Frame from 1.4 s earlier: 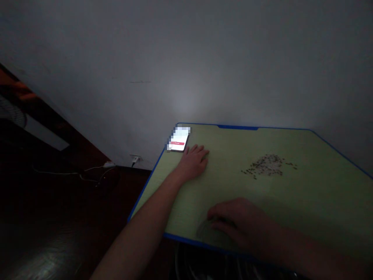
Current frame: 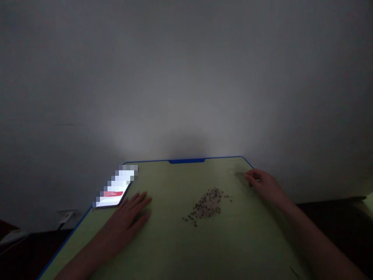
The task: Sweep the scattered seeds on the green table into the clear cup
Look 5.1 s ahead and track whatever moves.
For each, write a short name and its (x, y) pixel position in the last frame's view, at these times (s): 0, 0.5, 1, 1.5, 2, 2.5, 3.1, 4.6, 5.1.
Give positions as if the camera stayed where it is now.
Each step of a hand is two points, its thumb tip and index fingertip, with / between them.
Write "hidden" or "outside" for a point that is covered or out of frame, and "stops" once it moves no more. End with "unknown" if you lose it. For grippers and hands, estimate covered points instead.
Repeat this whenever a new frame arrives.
clear plastic protractor: (245, 181) (252, 192) (231, 197) (214, 203) (232, 225) (260, 230) (256, 270) outside outside
pile of small seeds: (209, 204) (209, 204) (209, 204) (207, 208) (217, 218) stops
left hand: (148, 216)/(152, 199) (145, 223)/(149, 204) (145, 230)/(149, 210) (146, 230)/(149, 210) (157, 223)/(156, 202) unknown
right hand: (247, 176)/(246, 180) (250, 184)/(254, 189) (231, 189)/(233, 194) (218, 196)/(216, 200) (239, 217)/(236, 220) (267, 221)/(263, 221) (254, 253)/(247, 245) (205, 275)/(198, 261) outside

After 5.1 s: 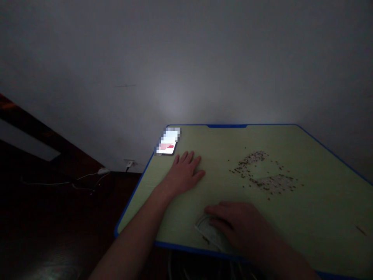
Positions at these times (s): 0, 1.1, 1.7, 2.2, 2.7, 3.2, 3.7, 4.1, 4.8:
clear plastic protractor: (211, 231) (301, 193) (274, 183) (246, 189) (241, 187) (237, 185) (220, 189) (207, 204) (201, 241)
pile of small seeds: (263, 173) (263, 173) (244, 174) (247, 172) (247, 168) (251, 162) stops
right hand: (213, 221)/(203, 216) (305, 179)/(301, 180) (272, 171)/(269, 169) (246, 177)/(242, 175) (238, 174)/(234, 173) (236, 174)/(231, 173) (218, 180)/(213, 176) (205, 196)/(201, 194) (201, 238)/(201, 241)

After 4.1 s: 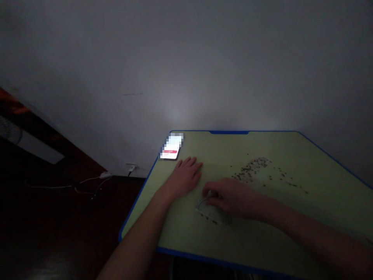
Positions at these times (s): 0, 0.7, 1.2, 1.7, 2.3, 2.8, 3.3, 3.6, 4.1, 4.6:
clear plastic protractor: (210, 209) (205, 247) (241, 190) (262, 175) (290, 158) (248, 147) (223, 152) (217, 164) (227, 170) (228, 177)
pile of small seeds: (251, 171) (251, 171) (251, 171) (249, 166) (258, 167) (258, 167) (242, 163) (243, 164) (269, 166) (269, 166)
left hand: (200, 173)/(202, 164) (201, 174)/(202, 165) (200, 173)/(201, 163) (198, 171)/(198, 162) (197, 172)/(198, 162) (198, 173)/(199, 162) (197, 172)/(199, 163) (192, 164)/(196, 158) (192, 165)/(197, 160) (191, 167)/(197, 161)
right hand: (209, 202)/(204, 199) (205, 244)/(205, 248) (239, 184)/(234, 182) (259, 164)/(254, 164) (293, 152)/(289, 151) (245, 141)/(244, 139) (222, 146)/(220, 146) (212, 157)/(210, 158) (226, 163)/(223, 163) (228, 166)/(225, 166)

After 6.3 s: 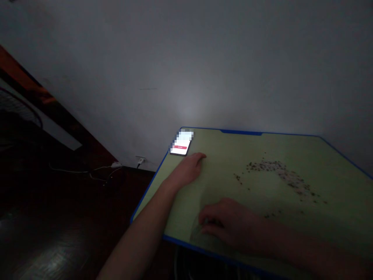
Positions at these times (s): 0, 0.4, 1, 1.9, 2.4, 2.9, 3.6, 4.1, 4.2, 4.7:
clear plastic protractor: (207, 237) (240, 189) (309, 194) (302, 226) (301, 230) (294, 230) (276, 228) (277, 225) (282, 224) (278, 222)
right hand: (205, 233)/(203, 233) (244, 182)/(241, 182) (309, 183)/(301, 182) (300, 208)/(293, 210) (302, 213)/(293, 213) (299, 214)/(287, 212) (282, 214)/(271, 211) (282, 211)/(271, 208) (285, 212)/(275, 209) (282, 206)/(273, 204)

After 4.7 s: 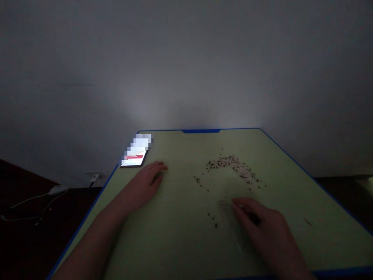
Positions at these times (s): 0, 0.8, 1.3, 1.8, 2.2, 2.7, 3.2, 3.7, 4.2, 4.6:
clear plastic protractor: (234, 222) (268, 216) (281, 206) (261, 189) (262, 188) (246, 188) (256, 192) (250, 187) (246, 192) (245, 219)
right hand: (236, 206)/(230, 204) (270, 201)/(265, 200) (285, 192)/(278, 189) (264, 179)/(256, 178) (261, 178)/(259, 181) (243, 179)/(244, 183) (252, 183)/(253, 188) (245, 179)/(246, 184) (237, 182)/(240, 186) (234, 210)/(236, 210)

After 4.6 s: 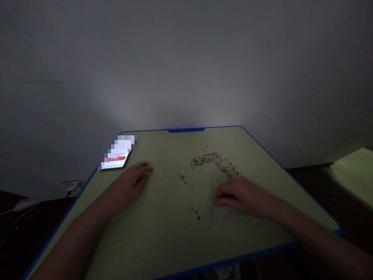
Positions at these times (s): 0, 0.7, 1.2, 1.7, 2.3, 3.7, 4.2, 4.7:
clear plastic protractor: (226, 211) (234, 240) (236, 249) (230, 236) (233, 251) (201, 156) (199, 161) (187, 181)
pile of small seeds: (218, 162) (218, 162) (218, 162) (218, 162) (218, 162) (207, 163) (195, 181) (191, 181)
right hand: (216, 203)/(218, 204) (221, 230)/(223, 233) (225, 237)/(228, 240) (218, 226)/(221, 228) (222, 242)/(225, 244) (198, 147)/(200, 151) (194, 154)/(197, 157) (186, 172)/(187, 176)

